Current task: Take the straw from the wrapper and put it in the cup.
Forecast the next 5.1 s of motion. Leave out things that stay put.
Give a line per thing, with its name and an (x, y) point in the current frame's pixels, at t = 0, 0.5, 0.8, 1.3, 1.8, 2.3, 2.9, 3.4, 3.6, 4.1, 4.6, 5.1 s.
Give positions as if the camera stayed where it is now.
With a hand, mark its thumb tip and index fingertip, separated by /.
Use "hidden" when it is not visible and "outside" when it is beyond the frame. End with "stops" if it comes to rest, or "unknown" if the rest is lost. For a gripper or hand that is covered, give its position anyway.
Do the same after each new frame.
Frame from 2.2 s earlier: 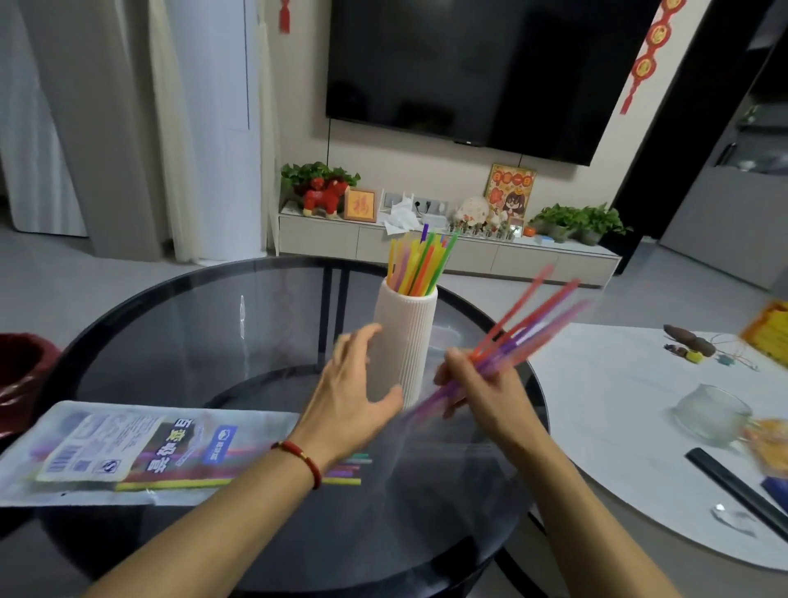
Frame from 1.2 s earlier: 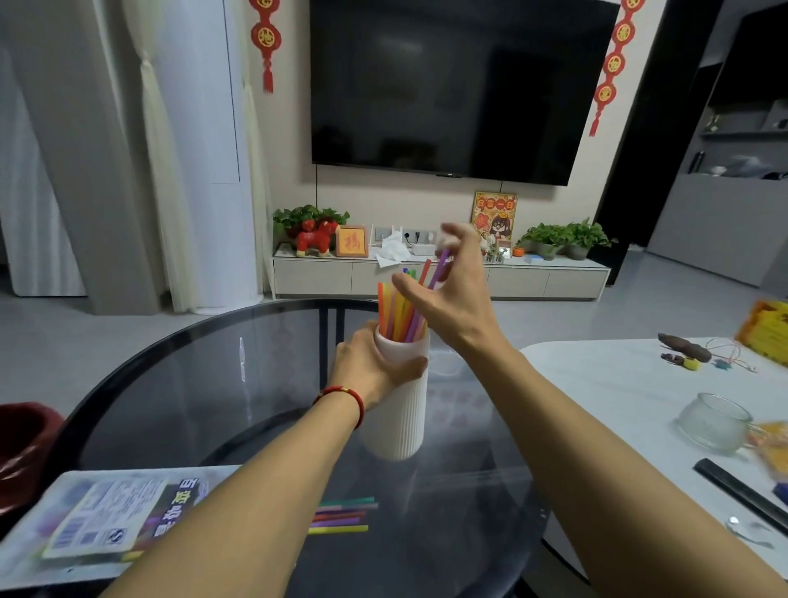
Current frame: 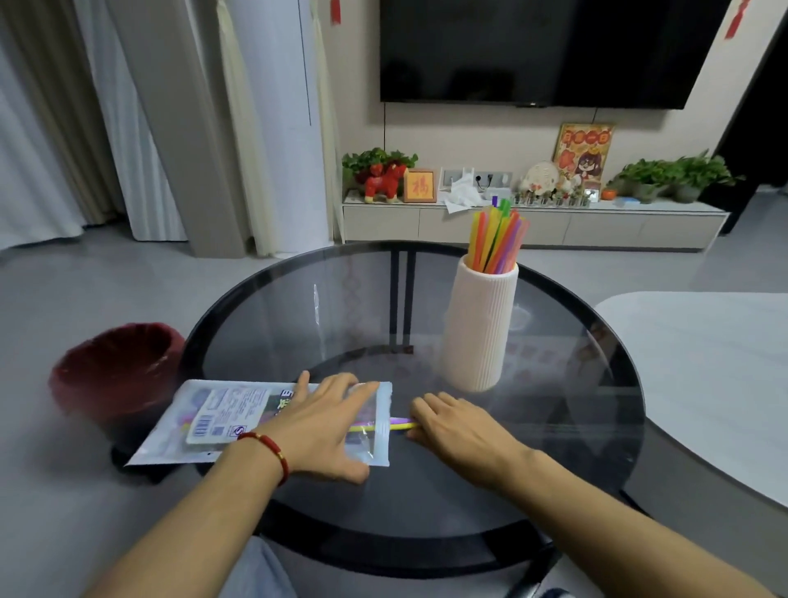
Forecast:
clear plastic straw wrapper: (265, 422) (250, 436) (242, 437) (242, 437) (242, 437) (242, 437) (242, 437) (242, 437) (242, 437) (242, 437) (256, 430) (301, 324)
bunch of blue, green and other colored straws: (376, 425) (445, 425) (505, 417) (567, 325) (536, 345) (686, 219) (534, 193) (502, 242) (517, 248) stops
small bunch of yellow, purple and pink straws: hidden hidden hidden (264, 433) (264, 433) (264, 433) (264, 433) (264, 433) (264, 433) (264, 433) (284, 438) (330, 373)
left hand: (366, 471)/(379, 381) (376, 468)/(387, 369) (436, 425)/(433, 412) (496, 432)/(490, 372) (452, 402)/(455, 363) (489, 300)/(463, 247) (522, 278)/(485, 257) (520, 285)/(489, 262) (519, 288)/(488, 261) (449, 355)/(410, 300) (353, 482)/(375, 399) (361, 428)/(441, 349)
right hand: (405, 427)/(424, 420) (503, 427)/(508, 441) (561, 404)/(557, 440) (504, 328)/(507, 353) (495, 347)/(498, 378) (616, 199)/(586, 225) (492, 211)/(513, 215) (508, 201)/(494, 180) (507, 195)/(492, 157) (500, 273)/(486, 271) (423, 411)/(421, 432) (428, 403)/(402, 421)

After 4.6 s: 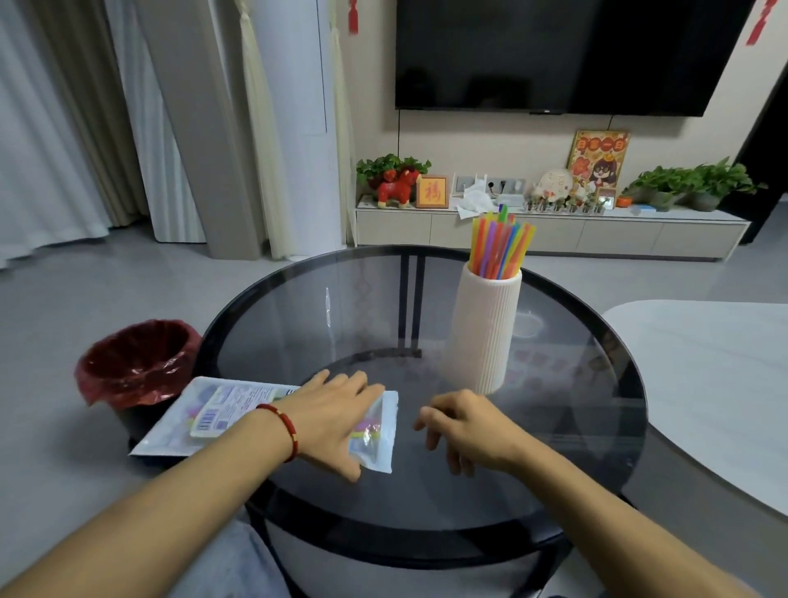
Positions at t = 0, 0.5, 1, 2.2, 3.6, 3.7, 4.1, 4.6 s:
clear plastic straw wrapper: (265, 419) (309, 320) (308, 311) (296, 384) stops
small bunch of yellow, purple and pink straws: (289, 424) (333, 364) (383, 373) (383, 361) (340, 414) (342, 407) (420, 410) (408, 488)
single pink straw: hidden hidden hidden hidden (491, 397) (512, 376) (428, 406) (382, 546)
left hand: (355, 474)/(379, 396) (364, 422)/(443, 348) (366, 396)/(441, 330) (443, 372)/(439, 379) (359, 401)/(366, 404) (359, 399)/(369, 402) (434, 374)/(466, 383) (437, 488)/(452, 490)
right hand: (424, 409)/(422, 429) (429, 401)/(404, 418) (421, 405)/(408, 427) (458, 385)/(449, 382) (582, 371)/(564, 378) (620, 362)/(604, 364) (466, 450)/(480, 443) (438, 449)/(421, 437)

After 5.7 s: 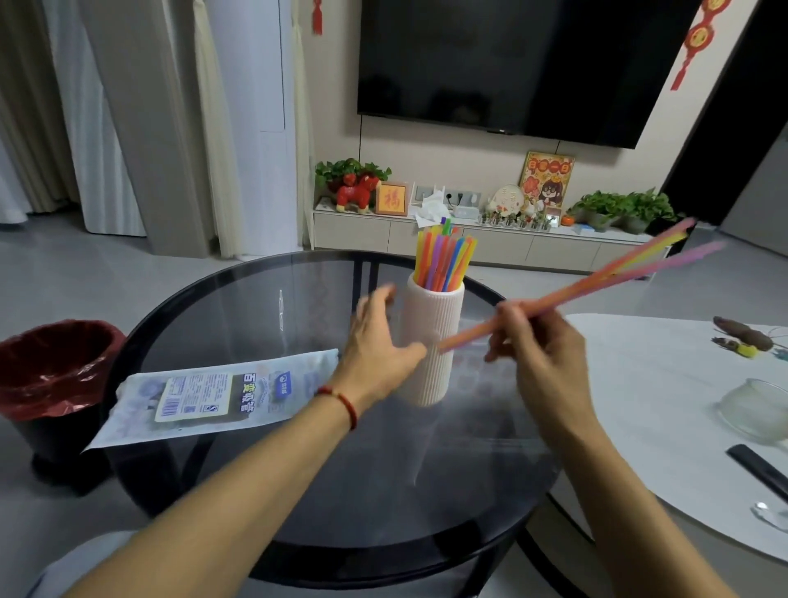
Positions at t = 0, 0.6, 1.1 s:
small bunch of yellow, purple and pink straws: (573, 292) (474, 221) (438, 265)
single pink straw: (560, 296) (461, 226) hidden
left hand: (420, 346)/(395, 286) (472, 292)/(437, 257) (471, 293)/(435, 259)
right hand: (507, 308)/(497, 312) (437, 270)/(443, 272) (439, 234)/(435, 218)

